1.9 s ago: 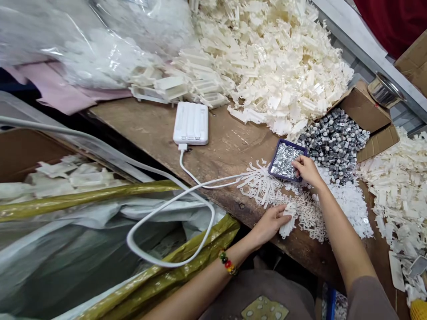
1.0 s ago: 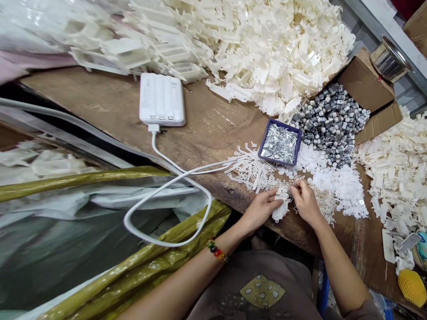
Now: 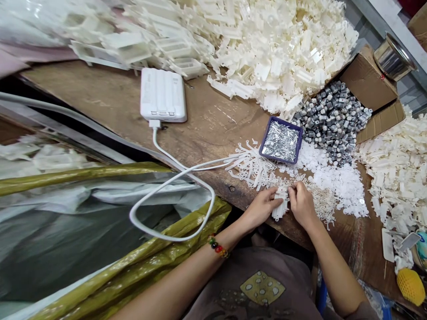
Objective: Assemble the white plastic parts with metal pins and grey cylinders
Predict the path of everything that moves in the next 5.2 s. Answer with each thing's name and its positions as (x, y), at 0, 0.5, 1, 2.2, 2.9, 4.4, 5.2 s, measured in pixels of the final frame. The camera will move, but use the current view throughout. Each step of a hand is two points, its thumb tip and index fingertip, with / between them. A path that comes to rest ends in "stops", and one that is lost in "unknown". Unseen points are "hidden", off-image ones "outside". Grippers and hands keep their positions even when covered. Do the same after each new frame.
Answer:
white plastic housing: (280, 205) (280, 204) (279, 204) (281, 204) (281, 204) (291, 207) (293, 205)
left hand: (286, 200)/(285, 197) (286, 200)/(285, 197) (287, 200)/(286, 195) (287, 200)/(289, 193) (287, 200)/(289, 192) (296, 207)/(299, 194) (299, 204)/(299, 193)
right hand: (290, 189)/(289, 192) (291, 189)/(292, 194) (292, 189)/(290, 195) (291, 195)/(289, 196) (292, 196)/(290, 197) (311, 179)/(310, 181) (312, 192)/(310, 198)

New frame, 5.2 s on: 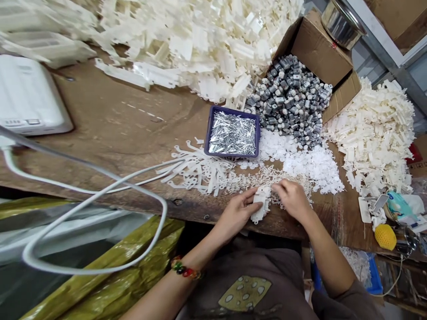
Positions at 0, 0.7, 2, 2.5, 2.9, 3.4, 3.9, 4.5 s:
white plastic housing: (261, 204) (283, 208) (254, 193) (251, 185) (252, 174) (264, 178) (280, 196) (273, 191)
small grey cylinder: hidden hidden hidden (265, 124) (271, 150) (272, 181) (282, 192) hidden
left hand: (266, 202)/(268, 190) (287, 209)/(290, 192) (259, 192)/(261, 175) (256, 186)/(258, 168) (256, 178)/(257, 158) (269, 184)/(263, 167) (289, 195)/(285, 183) (276, 195)/(274, 176)
right hand: (281, 185)/(281, 192) (309, 191)/(307, 187) (265, 125)/(259, 121) (262, 126)/(263, 124) (269, 149)/(268, 149) (281, 185)/(279, 178) unknown

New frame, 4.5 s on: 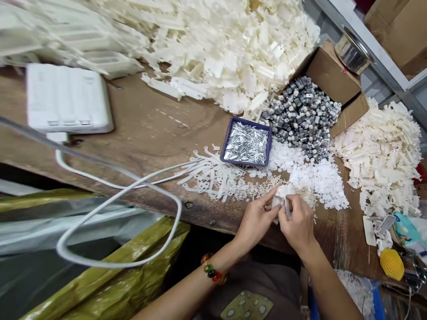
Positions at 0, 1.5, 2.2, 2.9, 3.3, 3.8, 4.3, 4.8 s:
white plastic housing: (280, 201) (282, 212) (270, 210) (260, 211) (158, 218) hidden hidden hidden
white plastic cover plate: (288, 204) (282, 208) (269, 206) (261, 205) (160, 213) hidden hidden hidden
left hand: (283, 205)/(282, 186) (280, 223)/(287, 200) (271, 222)/(277, 198) (266, 219)/(275, 196) (160, 227)/(161, 196) (186, 221)/(205, 212) (251, 206)/(254, 198) (260, 210)/(262, 207)
right hand: (286, 206)/(284, 201) (284, 213)/(282, 210) (269, 210)/(279, 216) (265, 216)/(266, 217) (247, 123)/(248, 126) (247, 121)/(245, 120) (252, 154)/(250, 155) (251, 153)/(250, 156)

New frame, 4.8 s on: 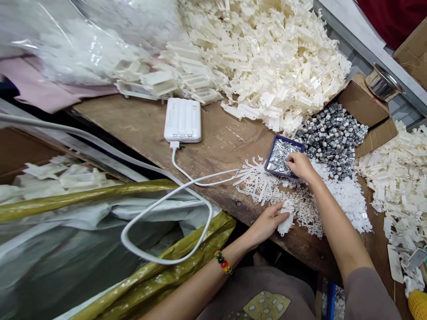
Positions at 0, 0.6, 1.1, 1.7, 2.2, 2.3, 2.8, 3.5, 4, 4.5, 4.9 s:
right hand: (287, 163)/(286, 166) (298, 163)/(299, 165) (297, 202)/(296, 205) (296, 206)/(293, 211) (298, 206)/(296, 212) (297, 206)/(295, 213) (299, 206)/(297, 214) (303, 188)/(301, 193) (298, 208)/(298, 211) (297, 210)/(296, 212) (320, 196)/(317, 203)

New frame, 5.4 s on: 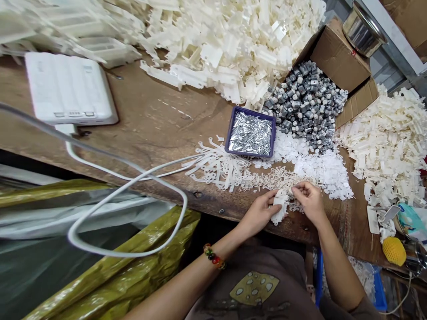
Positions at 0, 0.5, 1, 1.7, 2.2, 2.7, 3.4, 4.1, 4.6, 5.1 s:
white plastic housing: (280, 206) (280, 206) (290, 213) (289, 210) (284, 207) (282, 201) (281, 189) (294, 197) (289, 192) (281, 199)
small grey cylinder: hidden hidden hidden hidden hidden (319, 139) (286, 189) (299, 195) hidden hidden
white plastic cover plate: hidden hidden hidden hidden hidden hidden hidden (356, 159) (293, 192) (283, 196)
left hand: (284, 207)/(285, 194) (286, 206)/(287, 193) (294, 214)/(293, 197) (293, 212)/(295, 193) (291, 206)/(294, 191) (288, 200)/(287, 184) (288, 191)/(283, 177) (301, 199)/(298, 183) (288, 198)/(289, 179) (286, 207)/(286, 183)
right hand: (295, 187)/(294, 190) (319, 187)/(317, 195) (329, 189)/(328, 192) (301, 198)/(297, 196) (290, 203)/(285, 201) (318, 140)/(322, 138) (298, 191)/(295, 187) (343, 166)/(344, 165) (289, 197)/(289, 193) (289, 198)/(289, 194)

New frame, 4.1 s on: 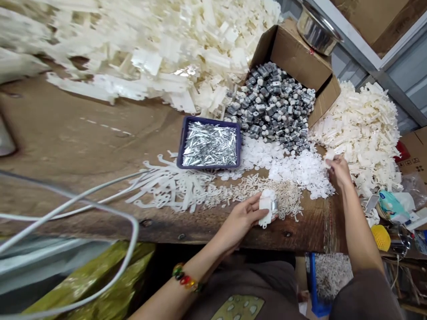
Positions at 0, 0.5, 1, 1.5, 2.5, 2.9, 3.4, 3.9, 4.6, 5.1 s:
white plastic housing: (267, 208) (260, 204) (250, 214) (246, 221) (246, 222) (240, 221) (233, 223) (225, 217) (193, 226) outside
white plastic cover plate: (330, 157) (263, 203) (252, 210) (247, 217) (246, 218) (240, 218) (234, 218) (225, 213) (195, 220) outside
left hand: (273, 209)/(272, 191) (258, 212)/(260, 190) (254, 222)/(255, 195) (251, 229)/(257, 198) (249, 230)/(256, 204) (246, 233)/(251, 205) (230, 245)/(241, 210) (226, 235)/(233, 210) (198, 231)/(207, 195) outside
right hand: (319, 166)/(320, 164) (259, 210)/(259, 205) (259, 211)/(259, 207) (255, 210)/(260, 213) (246, 216)/(258, 221) (240, 217)/(251, 222) (225, 221)/(238, 223) (222, 224)/(234, 224) (206, 226)/(211, 226) (206, 106)/(197, 103)

